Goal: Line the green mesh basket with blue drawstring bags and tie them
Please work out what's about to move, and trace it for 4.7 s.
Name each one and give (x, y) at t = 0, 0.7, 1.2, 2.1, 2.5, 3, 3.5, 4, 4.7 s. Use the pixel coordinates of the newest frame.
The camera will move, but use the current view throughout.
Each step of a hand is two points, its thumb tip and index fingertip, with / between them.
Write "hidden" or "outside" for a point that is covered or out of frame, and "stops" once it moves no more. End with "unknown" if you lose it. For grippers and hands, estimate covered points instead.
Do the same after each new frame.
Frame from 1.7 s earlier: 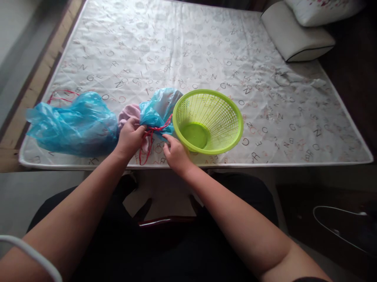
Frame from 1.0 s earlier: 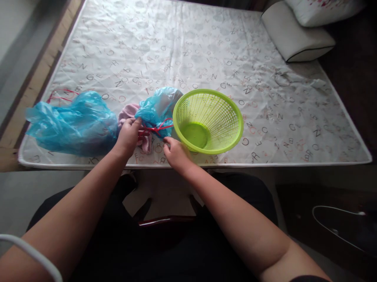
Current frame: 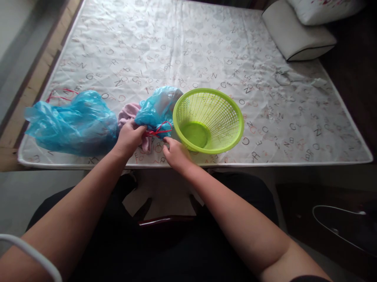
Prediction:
left hand: (147, 127)/(145, 128) (140, 117)/(139, 124) (131, 108)/(137, 120) (139, 117)/(132, 121) (134, 111)/(131, 123) (135, 119)/(133, 118) (144, 123)/(149, 128) (160, 149)/(165, 139) (159, 132)/(159, 127)
right hand: (164, 146)/(161, 139) (163, 147)/(161, 142) (165, 148)/(162, 144) (167, 150)/(166, 148) (167, 150)/(166, 148) (167, 151)/(168, 150) (156, 149)/(152, 146) (165, 144)/(162, 138) (165, 144)/(152, 139)

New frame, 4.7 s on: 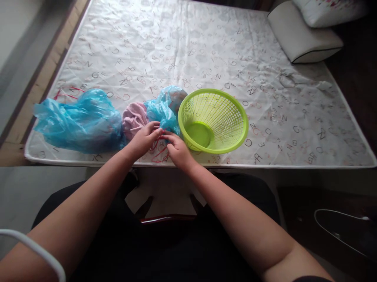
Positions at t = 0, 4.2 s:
left hand: (164, 131)/(163, 126) (137, 108)/(129, 103)

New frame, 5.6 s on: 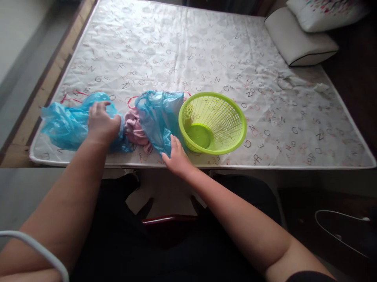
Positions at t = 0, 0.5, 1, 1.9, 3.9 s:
large blue drawstring bag: (81, 125) (97, 134) (103, 138) (116, 147) (119, 140)
left hand: (119, 117)/(111, 104) (145, 143)/(146, 143) unknown
right hand: (164, 153)/(170, 136) (160, 157)/(155, 149) (160, 155)/(156, 152) (168, 146)/(167, 144) (164, 146)/(165, 150)

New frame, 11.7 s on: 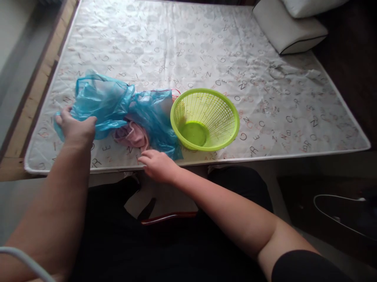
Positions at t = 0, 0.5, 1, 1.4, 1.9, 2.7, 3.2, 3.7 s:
small blue drawstring bag: (156, 120) (156, 129) (152, 152) (150, 149) (157, 151) (152, 161) (150, 150) (146, 154)
large blue drawstring bag: (100, 104) (108, 121) (110, 117) stops
left hand: (96, 122)/(71, 109) (142, 136)/(139, 138) (149, 143)/(132, 123) (146, 134)/(130, 117) (166, 176)/(162, 172) unknown
right hand: (145, 166)/(138, 162) (159, 163)/(164, 165) (144, 201)/(152, 201) (156, 146)/(156, 147) unknown

